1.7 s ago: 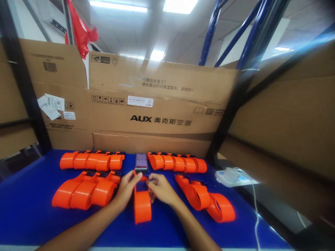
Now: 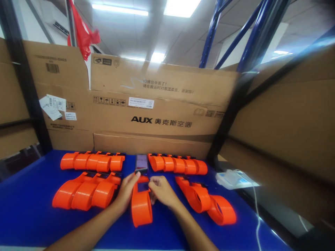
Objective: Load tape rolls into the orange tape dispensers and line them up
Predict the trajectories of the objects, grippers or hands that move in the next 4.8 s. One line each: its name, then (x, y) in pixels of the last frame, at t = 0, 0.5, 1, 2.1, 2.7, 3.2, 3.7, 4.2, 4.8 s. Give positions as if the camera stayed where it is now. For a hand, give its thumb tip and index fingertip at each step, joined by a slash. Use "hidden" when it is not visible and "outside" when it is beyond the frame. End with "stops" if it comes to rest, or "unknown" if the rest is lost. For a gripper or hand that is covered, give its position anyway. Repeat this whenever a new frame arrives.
orange tape dispenser: (141, 203) (145, 206) (133, 204) (140, 208) (143, 211) (140, 209) (145, 206) (142, 208) (142, 210)
right hand: (150, 186)/(150, 187) (149, 187)/(149, 189) (155, 182)/(155, 186) (152, 183)/(151, 176) (147, 182)/(144, 172) (147, 183)/(145, 170) (150, 183)/(145, 170) (148, 186)/(144, 174) (148, 183)/(146, 179)

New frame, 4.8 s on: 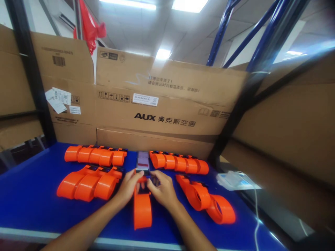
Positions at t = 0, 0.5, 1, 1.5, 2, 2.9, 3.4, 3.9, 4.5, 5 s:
orange tape dispenser: (142, 204) (136, 201) (138, 202) (139, 203) (135, 194) (138, 199) (138, 203) (140, 201) (138, 199) (133, 193)
thin metal blade: hidden hidden hidden hidden (135, 164) (141, 168) (143, 169) (144, 168) (146, 167) (151, 167)
small blue plastic clip: (147, 174) (165, 171) (160, 175) hidden hidden hidden hidden hidden hidden hidden
small black plastic plate: hidden (142, 170) (143, 171) (142, 172) (152, 174) hidden hidden hidden hidden hidden
left hand: (144, 170)/(145, 176) (140, 167)/(142, 176) (141, 168)/(142, 175) (143, 170)/(144, 174) (134, 162)/(136, 171) (141, 167)/(142, 174) (144, 170)/(146, 174) (145, 171)/(147, 173) (143, 169)/(144, 172) (134, 163)/(135, 175)
right hand: (149, 179)/(148, 175) (160, 167)/(159, 172) (159, 175)/(158, 171) (148, 178)/(143, 169) (153, 175)/(150, 170) (150, 171)/(148, 171) (148, 170)/(146, 171) (150, 169)/(149, 171) (153, 168)/(152, 170) (155, 167)/(155, 169)

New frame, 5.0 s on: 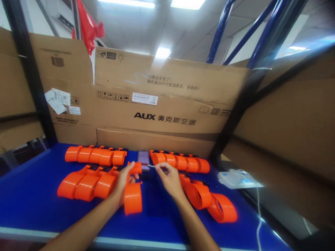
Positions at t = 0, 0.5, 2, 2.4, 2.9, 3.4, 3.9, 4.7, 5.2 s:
orange tape dispenser: (133, 192) (136, 194) (149, 214) stops
orange tape dispenser: (107, 183) (107, 183) (107, 183) (123, 183) (157, 180) (150, 181) (153, 185) (152, 185) (145, 183)
thin metal blade: (151, 166) (143, 179) (146, 179) (146, 179) hidden hidden hidden hidden hidden
left hand: (134, 162)/(136, 175) (138, 165)/(138, 174) (110, 199)/(128, 178) (122, 189)/(144, 174) (158, 174)/(160, 153) (150, 157)/(151, 153) (151, 160)/(151, 157) (149, 159)/(150, 160) unknown
right hand: (155, 167)/(155, 168) (147, 177)/(146, 180) (159, 166)/(157, 167) (156, 167)/(154, 160) (161, 162)/(161, 153) (158, 164)/(156, 161) (158, 168)/(156, 171) (159, 166)/(156, 162) (162, 170)/(160, 166)

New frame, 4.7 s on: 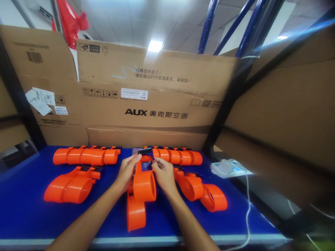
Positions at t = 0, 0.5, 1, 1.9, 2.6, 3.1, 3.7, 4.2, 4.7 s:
orange tape dispenser: (144, 181) (136, 180) (129, 179) (145, 192) (140, 186) (145, 182) (142, 183) (134, 178) (125, 195)
small blue plastic clip: hidden hidden hidden hidden hidden hidden hidden (142, 152) (133, 171)
right hand: (151, 162)/(149, 158) (155, 166)/(153, 162) (152, 176)/(150, 177) (149, 165)/(149, 156) (148, 163)/(148, 151) (149, 163)/(147, 151) (149, 164)/(146, 151) (144, 158)/(144, 146) unknown

